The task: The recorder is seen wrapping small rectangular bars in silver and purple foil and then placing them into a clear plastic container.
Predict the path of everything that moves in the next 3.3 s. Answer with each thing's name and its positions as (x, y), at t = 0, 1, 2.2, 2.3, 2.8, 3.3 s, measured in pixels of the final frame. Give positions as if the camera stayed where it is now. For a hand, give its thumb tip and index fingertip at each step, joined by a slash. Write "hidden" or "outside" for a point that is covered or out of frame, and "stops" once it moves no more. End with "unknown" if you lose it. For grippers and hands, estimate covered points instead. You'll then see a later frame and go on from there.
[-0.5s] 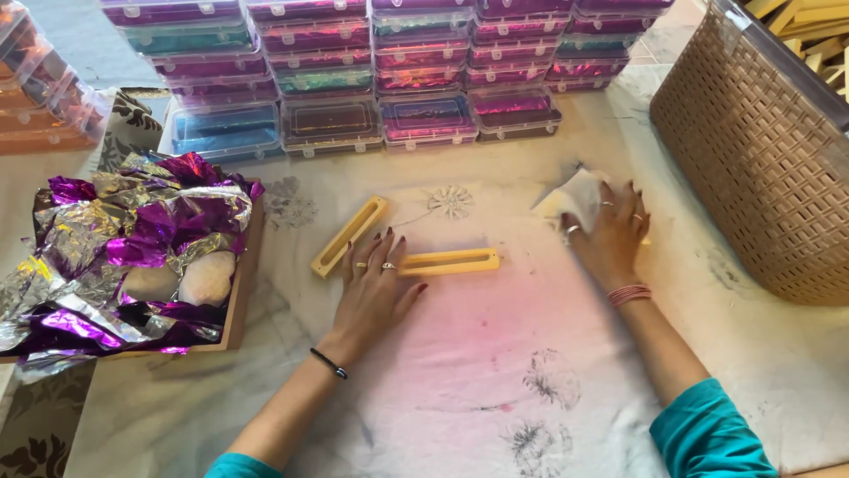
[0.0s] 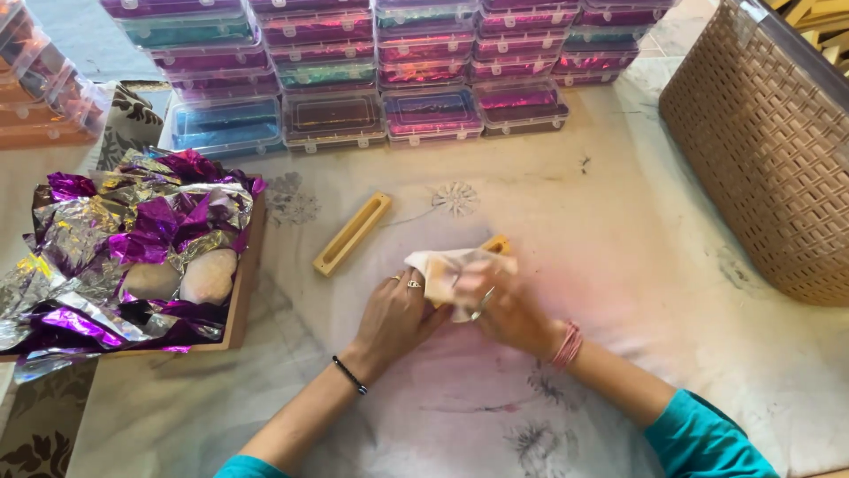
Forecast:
yellow slotted rectangular bar: (483, 254) (451, 278) (457, 263) (464, 263) (476, 253) (458, 254)
small white cloth: (447, 272) (467, 243) (482, 227) (459, 252) (453, 261) (500, 220)
left hand: (449, 306)/(426, 288) (444, 303)/(427, 286) (437, 296)/(431, 272) (428, 298)/(432, 273) (426, 295)/(431, 278) (442, 298)/(436, 266)
right hand: (477, 288)/(467, 278) (483, 285)/(469, 273) (483, 272)/(470, 235) (459, 301)/(445, 263) (469, 290)/(441, 275) (511, 259)/(485, 226)

